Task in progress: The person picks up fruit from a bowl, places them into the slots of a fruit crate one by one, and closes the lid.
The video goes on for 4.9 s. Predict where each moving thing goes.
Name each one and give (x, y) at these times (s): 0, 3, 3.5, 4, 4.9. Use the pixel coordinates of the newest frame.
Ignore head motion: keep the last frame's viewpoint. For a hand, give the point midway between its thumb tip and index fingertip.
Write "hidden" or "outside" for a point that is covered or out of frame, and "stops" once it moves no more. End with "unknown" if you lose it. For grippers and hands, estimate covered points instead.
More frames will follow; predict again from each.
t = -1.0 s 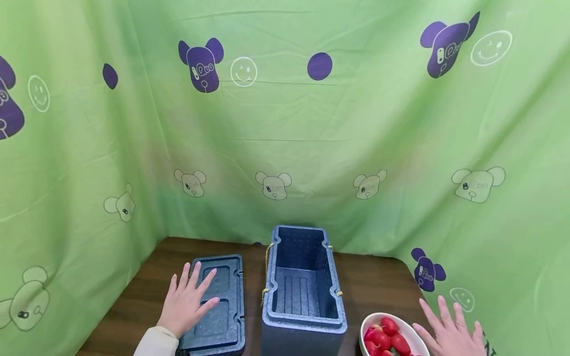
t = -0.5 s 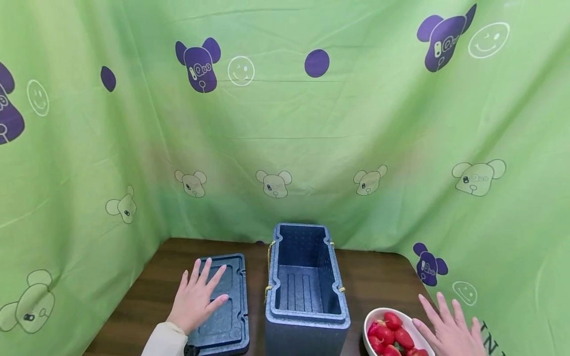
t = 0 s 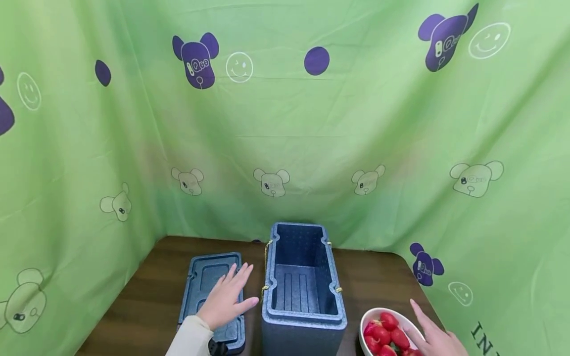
left hand: (271, 280) (292, 275) (292, 279) (291, 281) (290, 284)

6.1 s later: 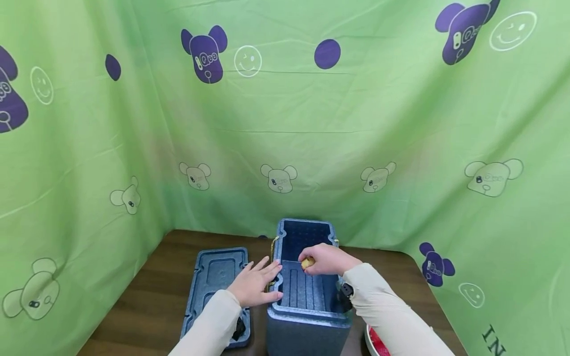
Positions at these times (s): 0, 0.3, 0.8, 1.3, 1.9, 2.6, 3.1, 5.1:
red strawberry with a pale yellow top: (307, 263) (303, 270) (301, 278) (299, 290) hidden hidden hidden hidden
right hand: (318, 268) (314, 276) (313, 281) (313, 282) (313, 277) (366, 270) (395, 285) (399, 346)

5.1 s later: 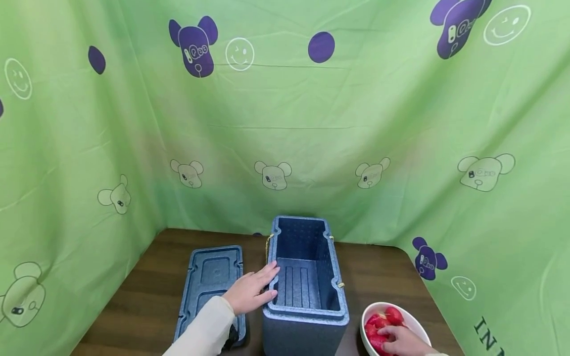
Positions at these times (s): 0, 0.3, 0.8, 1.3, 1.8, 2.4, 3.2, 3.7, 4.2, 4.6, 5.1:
red strawberry: (379, 341) (379, 341) (380, 339) (381, 306) (382, 272) (366, 259) (352, 261) (339, 263) (322, 262) (309, 261) (301, 266)

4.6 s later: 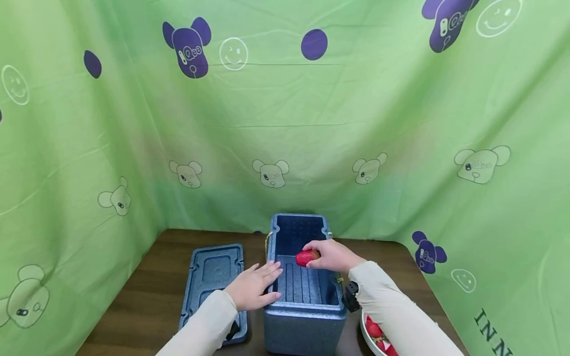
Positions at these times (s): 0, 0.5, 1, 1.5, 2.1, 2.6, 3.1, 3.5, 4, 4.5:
red strawberry: (306, 258) (298, 263) (290, 265) (291, 264) (292, 271) (295, 274) (295, 299) hidden hidden hidden
right hand: (320, 259) (312, 266) (304, 267) (307, 268) (309, 274) (311, 276) (311, 275) (308, 266) (324, 258) (365, 275)

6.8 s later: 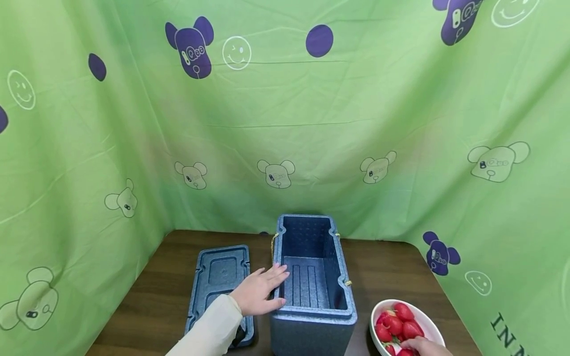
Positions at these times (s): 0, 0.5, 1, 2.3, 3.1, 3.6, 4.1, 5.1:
red strawberry: (405, 353) hidden hidden (397, 286) (373, 267) (352, 255) (323, 249) (307, 257)

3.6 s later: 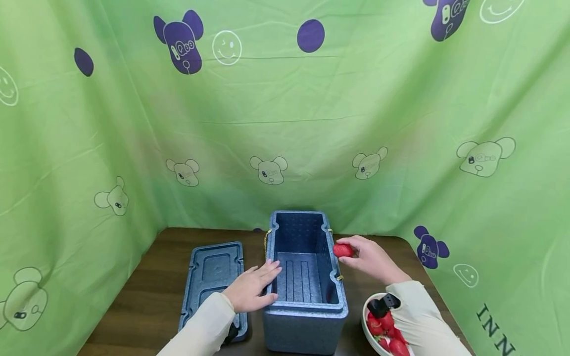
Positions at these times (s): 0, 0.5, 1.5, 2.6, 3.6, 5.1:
red strawberry: (344, 250) (315, 245) (300, 253) (295, 267) hidden hidden
right hand: (354, 251) (326, 246) (311, 256) (307, 269) (305, 269) (373, 261)

